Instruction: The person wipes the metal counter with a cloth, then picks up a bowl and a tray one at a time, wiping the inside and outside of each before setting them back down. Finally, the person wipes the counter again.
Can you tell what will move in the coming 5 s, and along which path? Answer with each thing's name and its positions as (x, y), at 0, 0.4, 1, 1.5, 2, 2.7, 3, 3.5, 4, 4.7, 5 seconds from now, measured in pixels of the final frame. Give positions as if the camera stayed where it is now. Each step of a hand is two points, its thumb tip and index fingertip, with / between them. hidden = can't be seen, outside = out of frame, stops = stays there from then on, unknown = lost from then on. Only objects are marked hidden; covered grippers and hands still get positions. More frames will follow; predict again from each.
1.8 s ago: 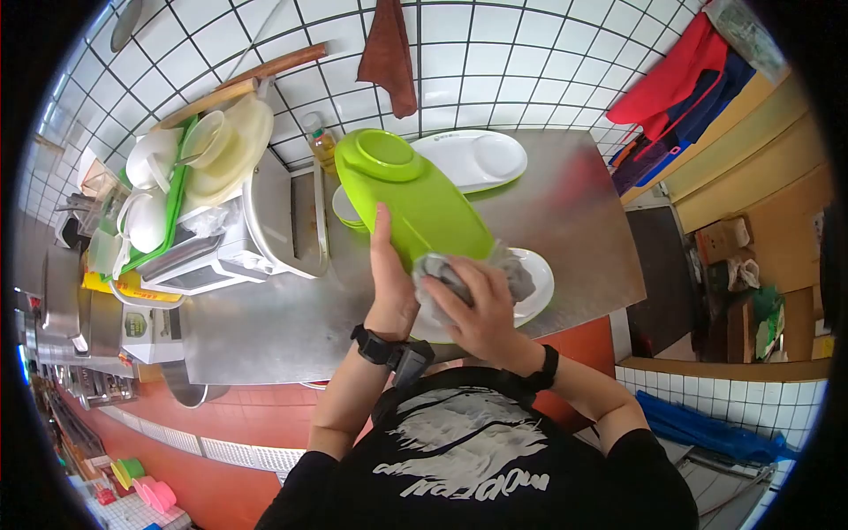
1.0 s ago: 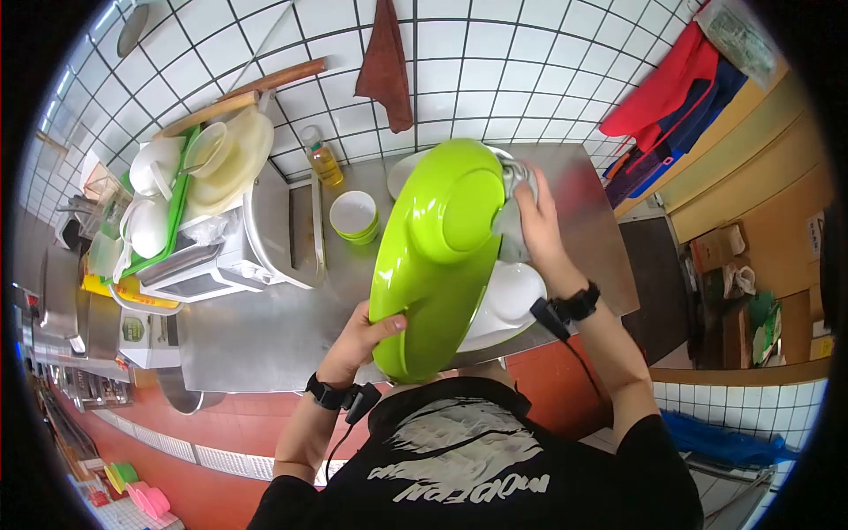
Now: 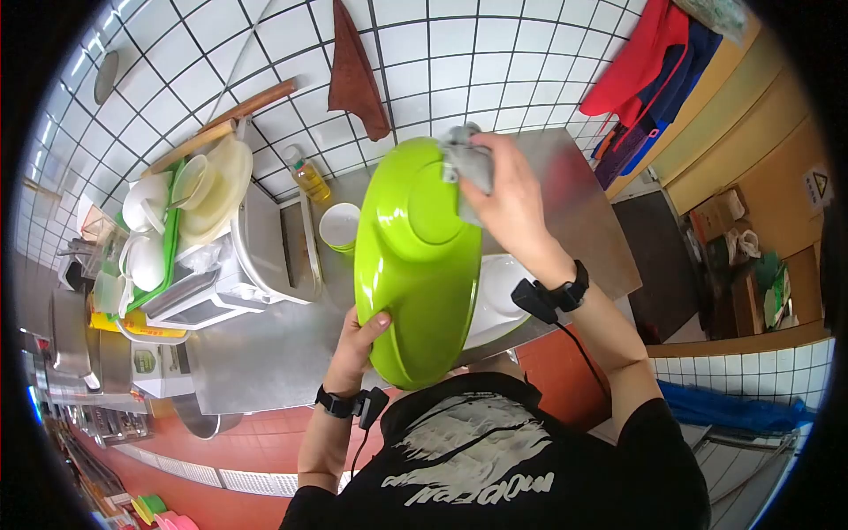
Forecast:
green and white oval tray: (417, 262) (407, 263) (416, 267) (415, 274) (401, 259) (401, 254) (399, 250) (410, 265) (429, 270) (427, 259) (426, 276)
gray cloth: (466, 164) (447, 188) (416, 206) (425, 220) (408, 243) (471, 186) (417, 254) (464, 211) (405, 189) (454, 141) (386, 222)
left hand: (384, 315)/(394, 292) (377, 314)/(386, 292) (392, 311)/(398, 290) (401, 311)/(406, 298) (393, 296)/(396, 284) (364, 306)/(378, 284) (376, 290)/(386, 273) (377, 292)/(389, 276) (416, 290)/(421, 284) (392, 306)/(401, 285) (400, 303)/(407, 286)
right hand: (465, 184)/(478, 141) (449, 216)/(446, 180) (422, 228)/(420, 192) (431, 224)/(431, 194) (424, 272)/(407, 241) (480, 203)/(473, 171) (420, 276)/(411, 249) (460, 218)/(473, 194) (403, 193)/(416, 168) (455, 149)/(460, 120) (397, 235)/(376, 216)

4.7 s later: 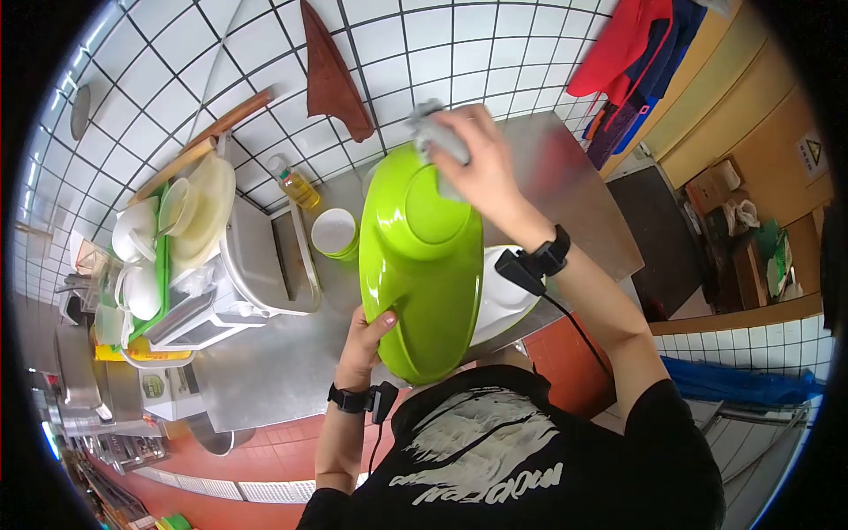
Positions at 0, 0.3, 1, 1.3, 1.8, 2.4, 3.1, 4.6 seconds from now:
green and white oval tray: (421, 262) (422, 280) (393, 252) (384, 264) (374, 257) (462, 272) (471, 199) (428, 171)
green and white oval tray: (496, 298) (496, 298) (496, 298) (496, 298) (496, 298) (496, 298) (496, 298) (478, 266)
gray cloth: (437, 139) (373, 231) (378, 289) (441, 295) (448, 327) (577, 291) (563, 213) (517, 249)
left hand: (389, 315)/(397, 291) (397, 311)/(403, 291) (328, 273)/(363, 253) (327, 284)/(359, 262) (323, 279)/(353, 259) (468, 318)/(500, 294) (418, 234)/(421, 239) (405, 289)/(401, 273)
right hand: (440, 147)/(442, 116) (386, 244)/(362, 227) (396, 317)/(367, 294) (456, 310)/(435, 301) (467, 349)/(440, 339) (570, 240)/(554, 247) (548, 181)/(542, 188) (517, 255)/(519, 241)

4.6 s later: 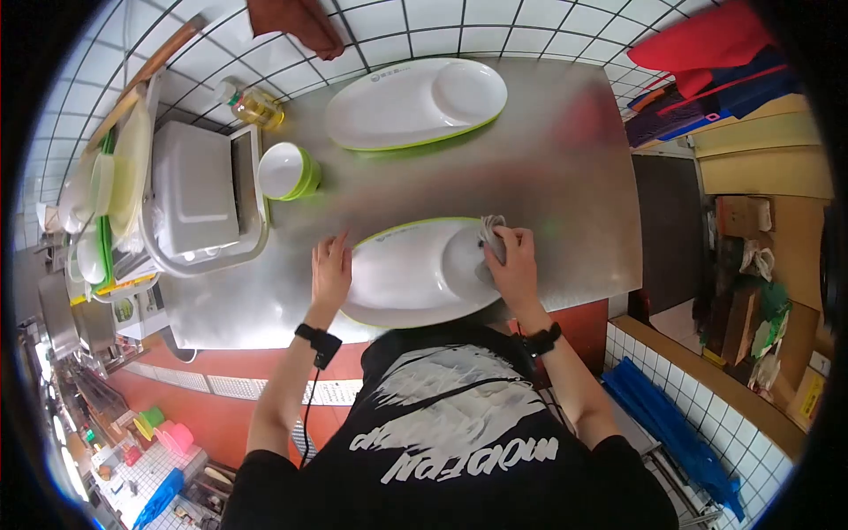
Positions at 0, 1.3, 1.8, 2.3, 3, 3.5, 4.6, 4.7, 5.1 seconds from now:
gray cloth: (492, 241) (444, 252) (472, 223) (498, 255) (330, 260) (411, 228) (349, 298) (344, 294) (430, 288)
left hand: (351, 251)/(349, 231) (335, 280)/(330, 255) (334, 274)/(330, 250) (334, 271)/(330, 248) (344, 299)/(325, 264) (343, 298)/(323, 267) (335, 282)/(327, 262) (331, 277)/(330, 266) (340, 293)/(328, 258)
right hand: (489, 249)/(498, 231) (452, 272)/(447, 244) (481, 243)/(468, 220) (510, 275)/(491, 261) (345, 276)/(332, 268) (423, 241)/(411, 232) (375, 316)/(351, 300) (359, 312)/(336, 293) (439, 305)/(423, 292)

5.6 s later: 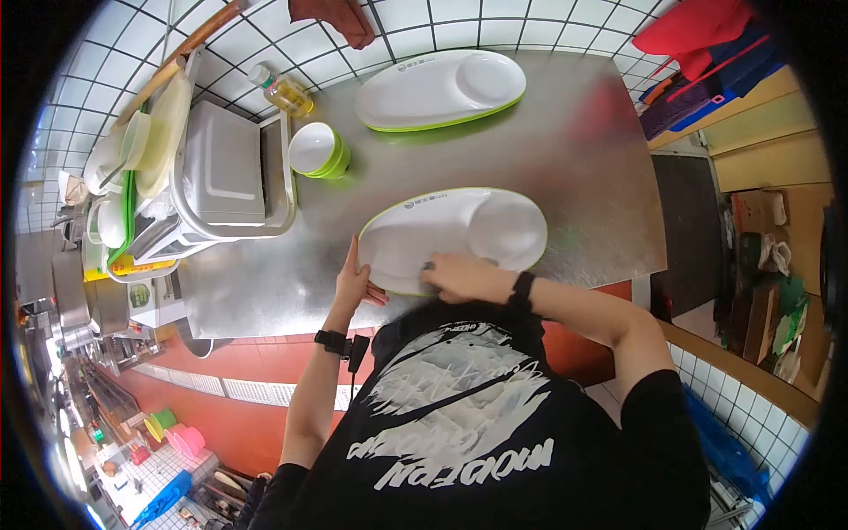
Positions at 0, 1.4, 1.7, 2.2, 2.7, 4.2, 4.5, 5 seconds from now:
green and white oval tray: (453, 238) (422, 256) (394, 240) (407, 217) (459, 159) (445, 181) (436, 194) (400, 138)
gray cloth: (431, 273) (576, 212) (563, 188) (556, 196) (345, 198) (547, 49) (458, 42) (492, 97)
left hand: (367, 269)/(353, 236) (304, 295)/(302, 277) (225, 253)/(233, 200) (296, 274)/(312, 231) (379, 267)/(381, 235) (401, 317)/(409, 281) (376, 306)/(390, 248) (297, 188)/(342, 164)
right hand: (443, 292)/(434, 280) (577, 169)/(542, 165) (561, 175)/(538, 170) (553, 167)/(541, 165) (354, 251)/(327, 203) (540, 40)/(540, 19) (449, 57)/(450, 15) (485, 103)/(482, 64)

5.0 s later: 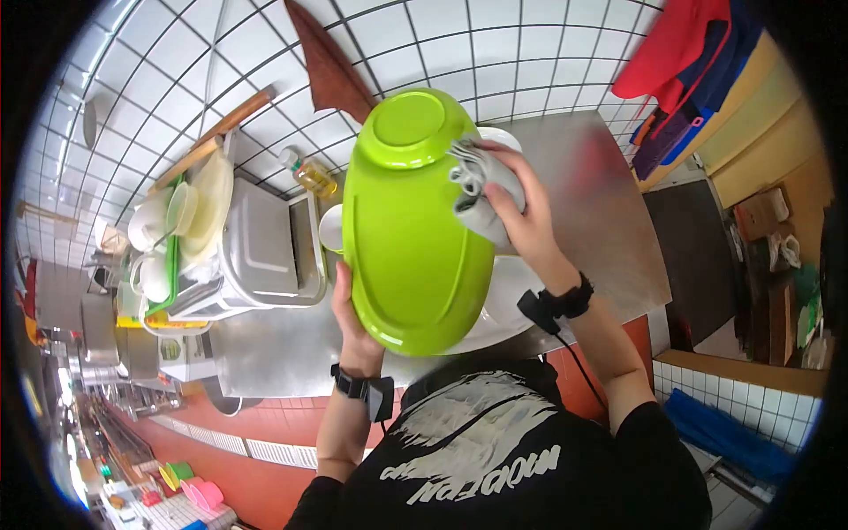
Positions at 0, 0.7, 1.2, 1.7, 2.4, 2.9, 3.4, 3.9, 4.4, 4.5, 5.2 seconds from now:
green and white oval tray: (419, 223) (412, 205) (438, 237) (413, 242) (407, 238) (430, 243) (415, 261) (439, 273) (418, 272) (425, 278) (399, 285)
gray cloth: (485, 188) (430, 277) (507, 125) (429, 236) (494, 152) (445, 212) (504, 198) (500, 190) (507, 200) (487, 191) (458, 211)
left hand: (339, 266)/(373, 245) (369, 231)/(403, 217) (376, 312)/(391, 275) (396, 312)/(399, 285) (367, 324)/(374, 288) (404, 322)/(405, 292) (378, 343)/(382, 308) (400, 352)/(406, 319) (384, 354)/(385, 323) (388, 363)/(391, 330) (349, 352)/(365, 319)
right hand: (480, 194)/(475, 163) (427, 309)/(402, 288) (515, 107)/(519, 98) (430, 254)/(434, 215) (492, 169)/(493, 135) (444, 237)/(448, 194) (503, 220)/(508, 178) (503, 213)/(498, 175) (499, 226)/(491, 188) (492, 218)/(486, 176) (457, 228)/(468, 184)

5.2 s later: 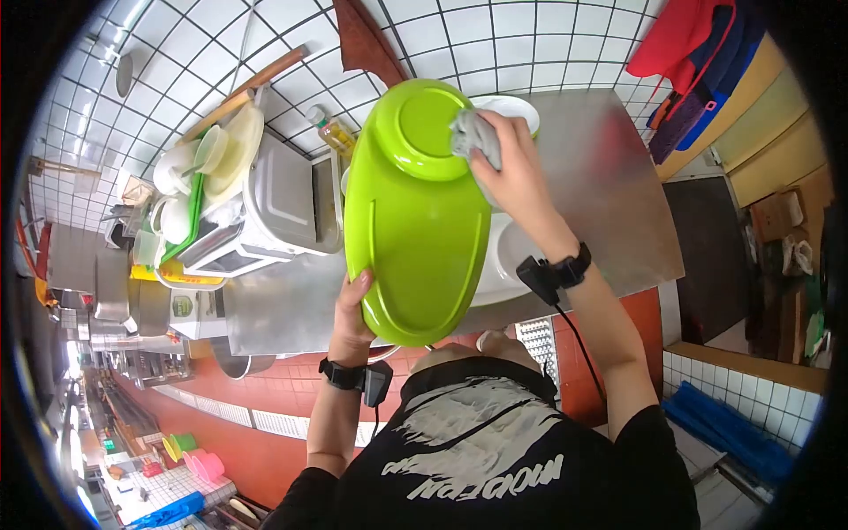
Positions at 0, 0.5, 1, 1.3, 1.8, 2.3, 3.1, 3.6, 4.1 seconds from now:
green and white oval tray: (417, 212) (376, 279) (369, 306) (385, 291) (430, 220) (453, 180) (461, 217) (478, 168) (470, 128)
gray cloth: (476, 139) (392, 360) (362, 378) (424, 274) (461, 304) (486, 252) (576, 228) (571, 215) (541, 161)
left hand: (364, 272)/(382, 247) (328, 315)/(365, 292) (319, 332)/(361, 312) (332, 320)/(371, 299) (370, 252)/(410, 235) (390, 199)/(428, 187) (443, 271)/(472, 243) (404, 184)/(386, 168) (423, 161)/(421, 160)
right hand: (475, 156)/(484, 114) (412, 380)/(373, 369) (383, 396)/(349, 383) (437, 284)/(409, 267) (474, 330)/(445, 317) (500, 275)/(478, 262) (566, 172)/(549, 193) (567, 179)/(566, 192) (534, 132)/(529, 145)

